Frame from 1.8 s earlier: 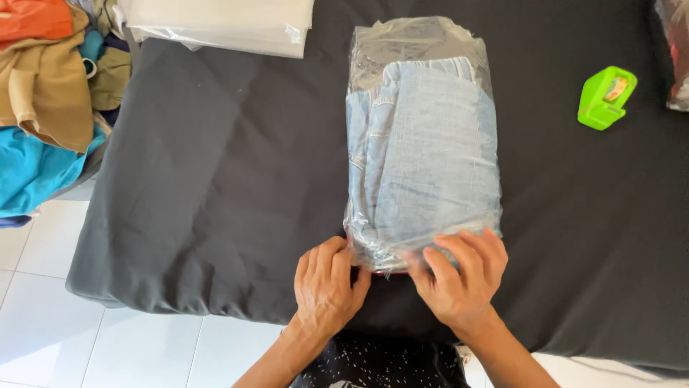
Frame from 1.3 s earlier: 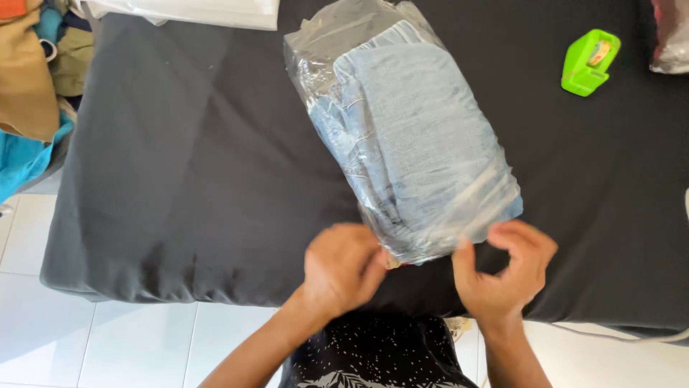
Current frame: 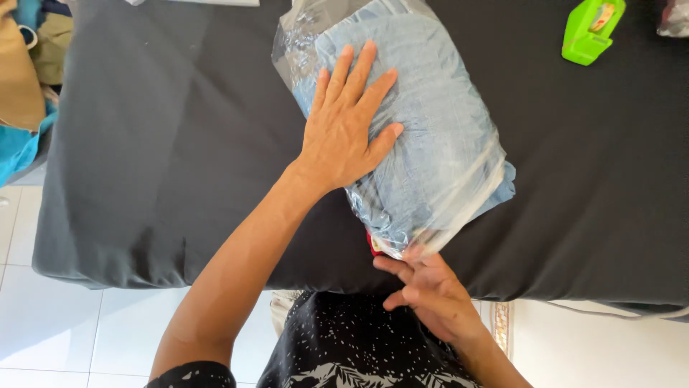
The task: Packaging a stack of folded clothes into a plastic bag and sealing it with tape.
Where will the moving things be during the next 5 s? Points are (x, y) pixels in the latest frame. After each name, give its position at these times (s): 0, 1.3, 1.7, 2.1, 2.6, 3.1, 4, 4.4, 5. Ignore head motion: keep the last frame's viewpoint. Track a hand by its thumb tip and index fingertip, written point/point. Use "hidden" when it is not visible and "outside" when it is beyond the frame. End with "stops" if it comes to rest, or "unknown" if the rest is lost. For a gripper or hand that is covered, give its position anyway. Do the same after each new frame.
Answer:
clear plastic bag of folded clothes: (401, 119) (400, 120) (385, 94) (389, 86) (391, 76) (392, 24) (394, 131) (391, 158) (391, 162)
left hand: (399, 132)/(391, 77) (377, 255)/(368, 246) (332, 202)/(313, 199) (321, 200)/(306, 196) (339, 180)/(330, 183) (336, 144)/(328, 137) (279, 286)/(286, 273) (322, 41)/(329, 65) (357, 25)/(352, 39)
right hand: (408, 285)/(401, 250) (437, 259)/(410, 231) (368, 253)/(357, 217) (473, 193)/(492, 164) (454, 165)/(470, 145) (452, 133)/(471, 113) (483, 291)/(462, 262) (495, 80)/(465, 97) (471, 51)/(452, 71)

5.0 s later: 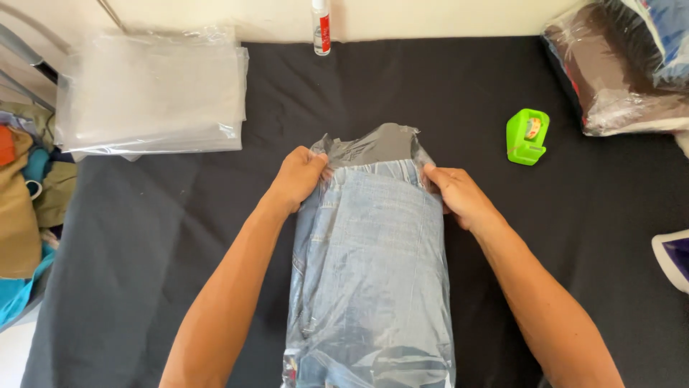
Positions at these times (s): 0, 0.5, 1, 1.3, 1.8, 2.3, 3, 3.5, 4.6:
clear plastic bag of folded clothes: (371, 269) (372, 267) (375, 276) (374, 270) (372, 273) (376, 260) (379, 181) (387, 199) (384, 268)
left hand: (325, 155)/(322, 165) (328, 169)/(328, 185) (334, 180)/(320, 187) (333, 173)/(332, 180) (343, 182)/(339, 180) (303, 130)/(302, 138) (321, 296)/(286, 260) (306, 366)/(298, 368) (330, 176)/(328, 186)
right hand: (428, 166)/(415, 181) (424, 185)/(410, 192) (411, 183)/(407, 188) (411, 163)/(402, 170) (390, 162)/(384, 175) (411, 119)/(423, 123) (457, 222)/(469, 183) (477, 352)/(482, 349) (404, 165)/(399, 176)

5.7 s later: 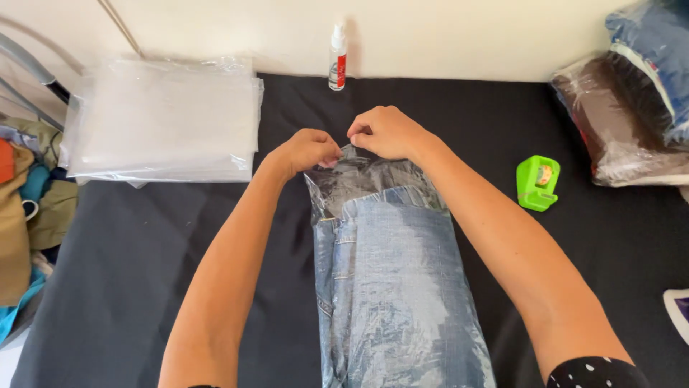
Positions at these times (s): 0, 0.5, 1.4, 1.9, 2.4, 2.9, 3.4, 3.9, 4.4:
clear plastic bag of folded clothes: (393, 289) (399, 289) (407, 287) (399, 291) (403, 293) (405, 308) (420, 240) (421, 232) (420, 265)
left hand: (336, 152)/(336, 157) (336, 147)/(337, 144) (339, 137)/(334, 129) (343, 139)/(340, 137) (319, 131)/(314, 120) (327, 319)/(331, 300) (367, 287)/(338, 262) (348, 375)/(335, 364) outside/(285, 370)
right hand: (355, 141)/(353, 137) (351, 146)/(350, 149) (349, 137)/(350, 146) (352, 141)/(351, 143) (404, 132)/(406, 116) (501, 329)/(482, 303) (497, 284)/(499, 251) (503, 368)/(504, 350) (567, 337)/(557, 315)

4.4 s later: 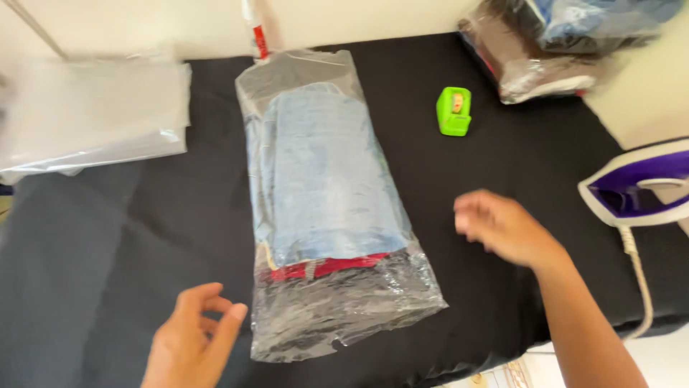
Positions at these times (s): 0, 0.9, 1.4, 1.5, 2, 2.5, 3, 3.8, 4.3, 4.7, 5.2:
green tape dispenser: (453, 111) (481, 222) (486, 218) (486, 218) (490, 220) (470, 226) stops
piece of clear tape: hidden hidden hidden (513, 236) (538, 243) (507, 262) (476, 306) (363, 354) (362, 325) (366, 325) (354, 241)
left hand: (247, 311)/(224, 289) (486, 278)/(484, 220) (496, 256)/(465, 196) (497, 257)/(464, 194) (500, 257)/(475, 191) (503, 280)/(497, 278) (469, 314)/(464, 311) (340, 338)/(337, 329) (346, 337)/(339, 326) (357, 340)/(346, 316) (306, 262)/(255, 210)
right hand: (459, 222)/(455, 211) (491, 236)/(504, 229) (513, 227)/(501, 225) (518, 238)/(512, 244) (551, 255)/(536, 255) (536, 274)/(512, 256) (500, 291)/(488, 271) outside/(388, 374) (365, 356)/(381, 340) (371, 345)/(382, 340) (359, 244)/(362, 241)

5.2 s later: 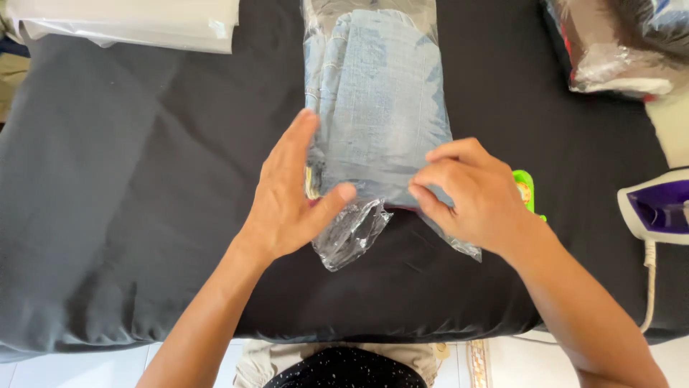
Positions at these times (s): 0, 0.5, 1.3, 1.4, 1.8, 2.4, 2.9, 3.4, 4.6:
clear plastic bag of folded clothes: (377, 113) (372, 107) (365, 104) (371, 110) (371, 110) (371, 110) (371, 110) (371, 110) (390, 113)
green tape dispenser: (522, 192) (522, 192) (522, 192) (522, 192) (522, 192) (520, 196) (531, 197) (569, 194) (569, 194)
piece of clear tape: (410, 183) (385, 150) hidden hidden hidden hidden hidden hidden hidden
piece of clear tape: hidden hidden hidden hidden hidden hidden (538, 232) (574, 239) (513, 187)
left hand: (352, 194)/(308, 127) (367, 213)/(352, 156) (368, 212)/(352, 152) (378, 218)/(362, 157) (495, 297)/(495, 235) (514, 229)/(499, 168) (524, 233)/(505, 172) (577, 249)/(570, 246) (473, 169)/(463, 166)
right hand: (412, 188)/(421, 184) (387, 146)/(392, 128) (413, 112)/(425, 94) (457, 116)/(473, 98) (537, 203)/(535, 205) (526, 206)/(521, 214) (552, 236)/(542, 235) (593, 249)/(583, 232) (525, 193)/(544, 179)

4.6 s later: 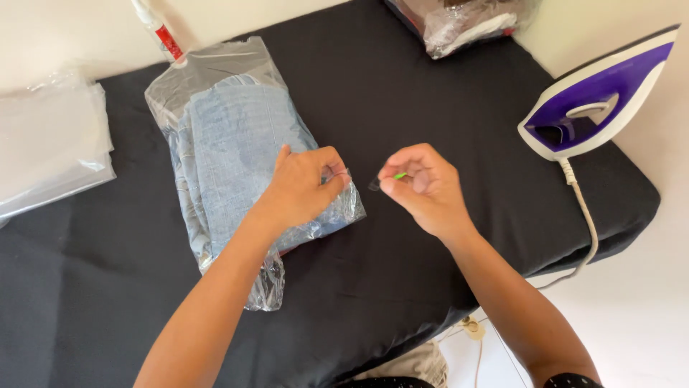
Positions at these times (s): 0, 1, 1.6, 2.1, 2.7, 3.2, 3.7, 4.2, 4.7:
clear plastic bag of folded clothes: (250, 167) (242, 167) (247, 169) (236, 166) stops
green tape dispenser: (401, 177) (401, 177) (401, 177) (401, 177) (411, 177) (415, 179) (413, 176) (405, 180) (405, 180)
piece of clear tape: (375, 184) (346, 164) (323, 161) hidden hidden hidden hidden hidden hidden
piece of clear tape: hidden hidden hidden hidden hidden (439, 196) (430, 198) (416, 201) (432, 196)
left hand: (344, 180)/(338, 181) (339, 184)/(334, 172) (344, 209)/(312, 139) (412, 264)/(391, 207) (432, 205)/(388, 158) (433, 209)/(390, 159) (436, 208)/(386, 160) (410, 215)/(405, 213) (361, 289)/(346, 253)
right hand: (388, 185)/(394, 166) (352, 157)/(357, 145) (326, 158)/(335, 146) (421, 153)/(425, 156) (439, 180)/(442, 187) (444, 196)/(448, 202) (494, 199)/(474, 199) (455, 195)/(451, 173) (444, 177)/(457, 177)

